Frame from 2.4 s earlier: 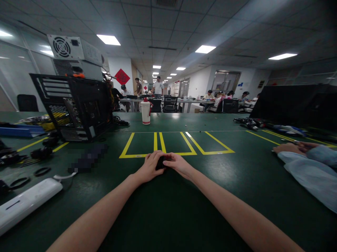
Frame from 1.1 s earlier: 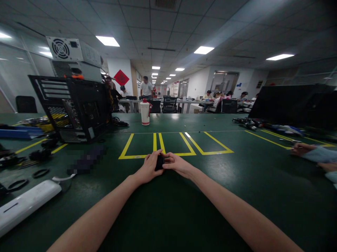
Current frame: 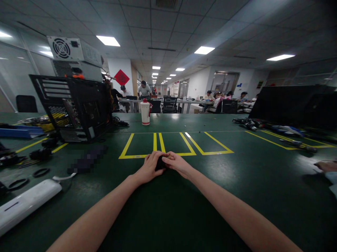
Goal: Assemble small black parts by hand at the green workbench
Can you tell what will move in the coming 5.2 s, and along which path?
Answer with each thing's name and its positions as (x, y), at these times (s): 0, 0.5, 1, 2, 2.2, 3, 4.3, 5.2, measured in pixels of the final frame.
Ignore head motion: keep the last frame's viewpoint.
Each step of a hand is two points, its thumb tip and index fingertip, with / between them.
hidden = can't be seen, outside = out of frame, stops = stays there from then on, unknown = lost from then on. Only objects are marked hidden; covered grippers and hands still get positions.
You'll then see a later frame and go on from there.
right hand: (164, 160)/(163, 157) (165, 167)/(164, 157) (163, 163)/(162, 156) (164, 164)/(163, 156) (165, 167)/(164, 157) (164, 161)/(164, 156) (164, 165)/(164, 157) (164, 161)/(164, 157)

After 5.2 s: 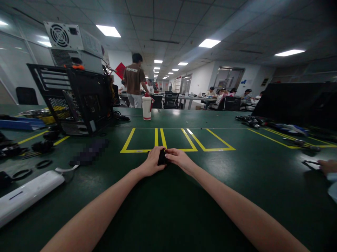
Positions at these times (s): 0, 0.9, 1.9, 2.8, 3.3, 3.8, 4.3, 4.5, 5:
right hand: (166, 156)/(166, 152) (167, 155)/(167, 152) (167, 158)/(167, 153) (166, 157)/(165, 153) (166, 156)/(166, 151) (166, 159)/(166, 150) (167, 159)/(167, 151) (167, 159)/(167, 152) (167, 163)/(167, 152)

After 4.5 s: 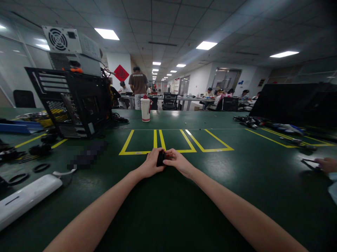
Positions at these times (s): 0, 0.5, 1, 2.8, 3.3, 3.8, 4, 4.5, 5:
small black round plastic assembly: (161, 159) (161, 158) (162, 159) hidden hidden hidden (153, 164) (160, 161) (161, 162)
right hand: (165, 161)/(165, 154) (165, 164)/(165, 153) (166, 165)/(164, 153) (234, 160)/(231, 156) (235, 160)/(231, 156) (185, 171)/(181, 166) (162, 157)/(159, 156) (165, 160)/(163, 155) (166, 163)/(163, 157)

